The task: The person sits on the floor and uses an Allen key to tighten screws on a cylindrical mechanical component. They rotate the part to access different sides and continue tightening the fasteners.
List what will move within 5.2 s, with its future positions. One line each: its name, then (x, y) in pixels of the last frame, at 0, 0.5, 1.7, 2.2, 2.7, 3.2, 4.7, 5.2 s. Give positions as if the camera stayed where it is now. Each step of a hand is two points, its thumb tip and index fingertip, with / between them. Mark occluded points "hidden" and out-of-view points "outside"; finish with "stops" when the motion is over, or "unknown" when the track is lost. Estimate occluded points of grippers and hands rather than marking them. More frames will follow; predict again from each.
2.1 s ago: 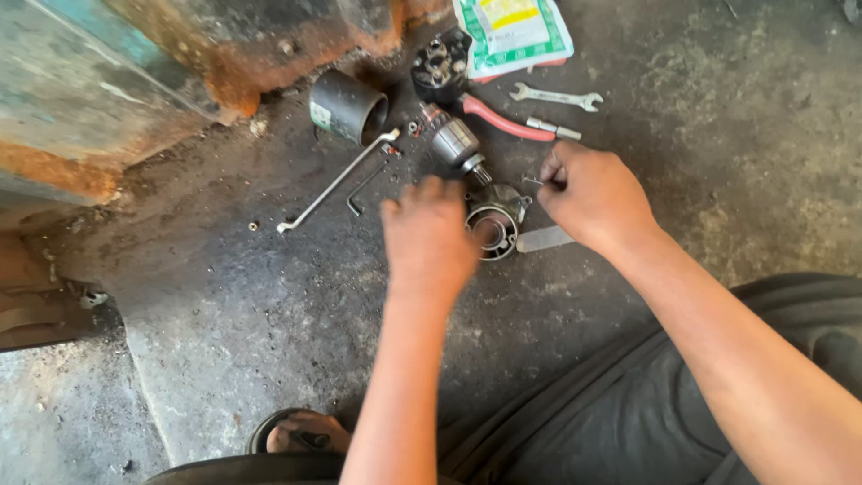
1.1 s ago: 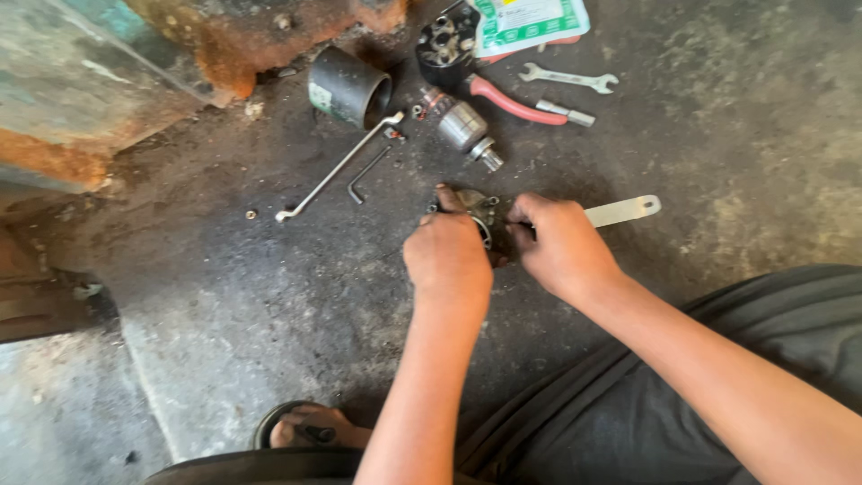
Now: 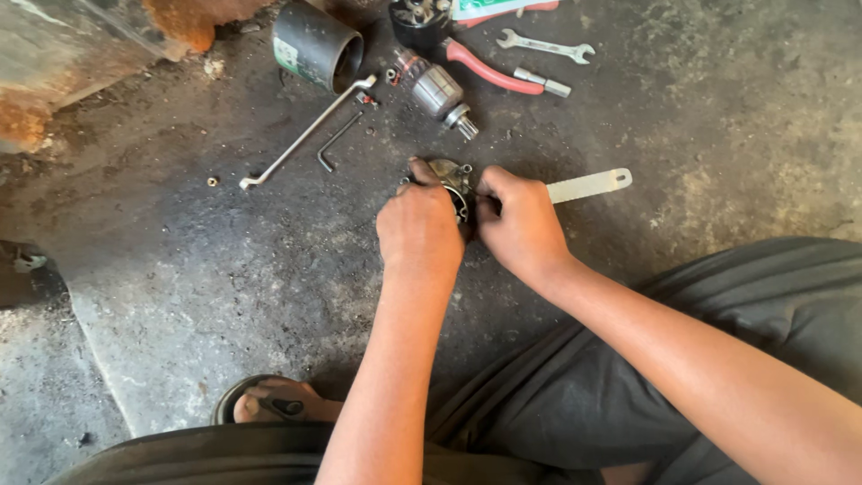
small screwdriver with green-black handle: (489, 201) (487, 202) (488, 190) (473, 193) stops
left hand: (439, 211)/(404, 158) (444, 218)/(417, 165) (453, 226)/(407, 158) (438, 239)/(422, 152) (435, 226)/(415, 150) (440, 226)/(422, 147) (428, 211)/(403, 148) (435, 203)/(407, 147)
right hand: (487, 205)/(483, 195) (489, 207)/(483, 198) (482, 195)/(484, 184) (475, 205)/(476, 196) (474, 208)/(476, 198) (471, 212)/(476, 202) (469, 193)/(472, 187) (470, 198)/(468, 187)

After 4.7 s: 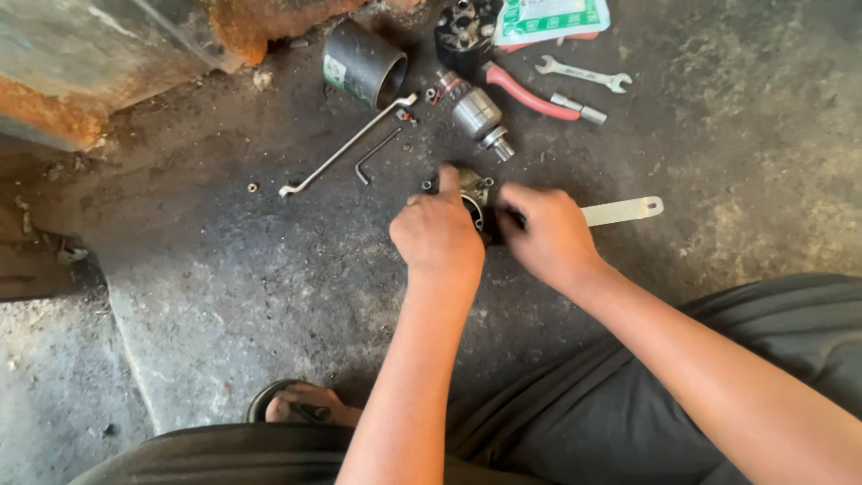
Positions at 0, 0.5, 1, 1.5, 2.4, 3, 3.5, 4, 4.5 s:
small screwdriver with green-black handle: (512, 213) (506, 213) (504, 206) (515, 200) (517, 205) (514, 192) (512, 206) (510, 200) (529, 186)
left hand: (458, 229)/(439, 168) (465, 222)/(443, 167) (457, 221)/(441, 163) (465, 225)/(440, 168) (461, 226)/(435, 170) (467, 226)/(429, 172) (466, 224)/(428, 160) (473, 227)/(438, 157) (482, 228)/(436, 160)
right hand: (501, 215)/(505, 209) (502, 219)/(502, 209) (504, 210)/(504, 202) (508, 198)/(512, 192) (502, 207)/(504, 207) (502, 194)/(504, 187) (506, 207)/(501, 200) (507, 201)/(503, 192) (525, 187)/(518, 181)

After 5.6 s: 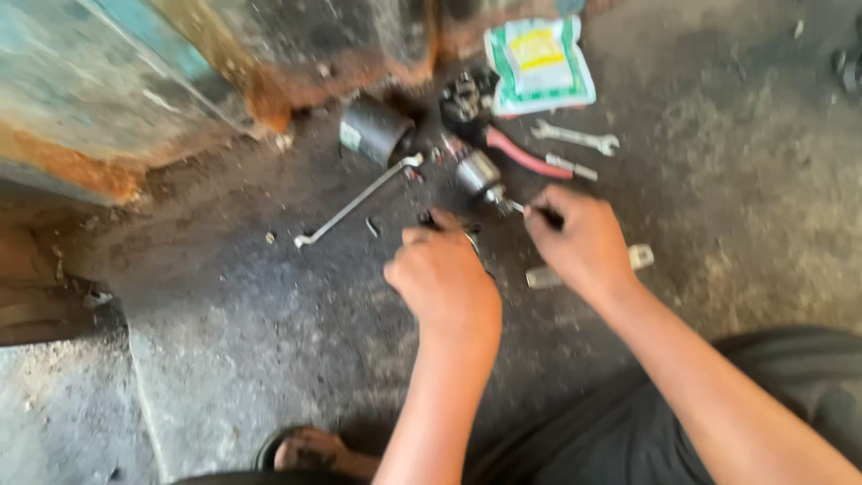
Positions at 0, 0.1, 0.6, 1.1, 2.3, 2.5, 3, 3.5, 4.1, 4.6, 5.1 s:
round metal motor end housing: (462, 245) (456, 251) (471, 242) (465, 250) (473, 194) (469, 197) (487, 222) (490, 220) (468, 205) (465, 192) (466, 192)
small screwdriver with green-black handle: (541, 214) (547, 212) (526, 229) (524, 237) (584, 165) (582, 172) (544, 207) (549, 204) (532, 211) (524, 220) (529, 214)
left hand: (450, 254)/(430, 217) (451, 269)/(435, 229) (475, 283)/(434, 212) (433, 231)/(426, 221) (475, 253)/(467, 149) (502, 238)/(481, 156) (460, 254)/(481, 187) (467, 253)/(490, 183) (477, 242)/(445, 173) (495, 223)/(420, 145) (500, 215)/(419, 154)
right hand: (530, 213)/(536, 212) (535, 213)/(541, 212) (524, 240)/(519, 221) (530, 248)/(526, 234) (574, 170)/(579, 153) (562, 178)/(568, 158) (543, 210)/(546, 201) (548, 210)/(548, 200) (528, 219)/(534, 204) (511, 225)/(519, 229) (516, 209)/(523, 210)

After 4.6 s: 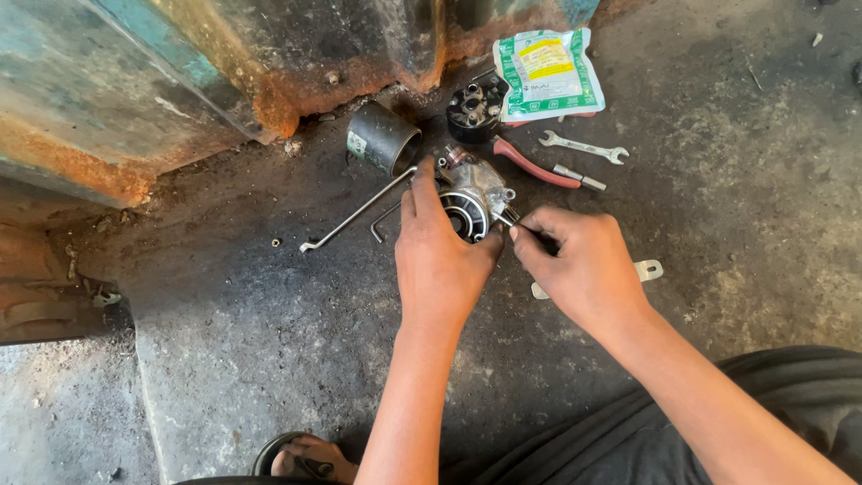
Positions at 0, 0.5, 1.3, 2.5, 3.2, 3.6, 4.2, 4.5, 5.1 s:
round metal motor end housing: (470, 202) (471, 202) (492, 203) (491, 231) (456, 240) (469, 254) stops
small screwdriver with green-black handle: (531, 232) (535, 225) (549, 210) (538, 213) (511, 251) (507, 260) (506, 260) (509, 265) (514, 268)
left hand: (501, 234)/(425, 155) (505, 226)/(424, 164) (534, 221)/(452, 160) (512, 264)/(460, 189) (481, 268)/(423, 215) (487, 299)/(435, 210) (470, 299)/(447, 226) (475, 296)/(438, 231) (480, 297)/(439, 260)
right hand: (517, 236)/(525, 240) (522, 220)/(530, 222) (544, 203)/(550, 195) (529, 218)/(540, 203) (501, 260)/(498, 235) (504, 266)/(500, 258) (500, 271)/(501, 256) (502, 273)/(503, 258) (507, 273)/(508, 263)

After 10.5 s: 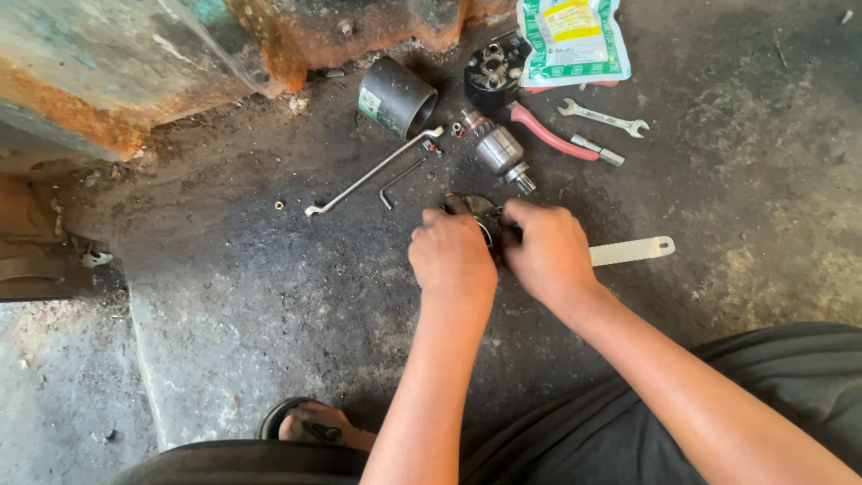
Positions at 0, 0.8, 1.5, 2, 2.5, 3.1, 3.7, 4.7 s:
small screwdriver with green-black handle: (510, 229) (506, 228) (498, 226) (560, 193) (522, 226) (523, 227) (524, 227) (515, 224)
left hand: (468, 252)/(448, 228) (466, 240)/(445, 217) (468, 241)/(443, 201) (472, 247)/(446, 214) (478, 246)/(442, 222) (481, 247)/(448, 227) (497, 253)/(447, 216) (493, 256)/(457, 228)
right hand: (510, 235)/(513, 228) (508, 237)/(512, 231) (508, 250)/(502, 232) (550, 192)/(557, 184) (512, 236)/(511, 221) stops

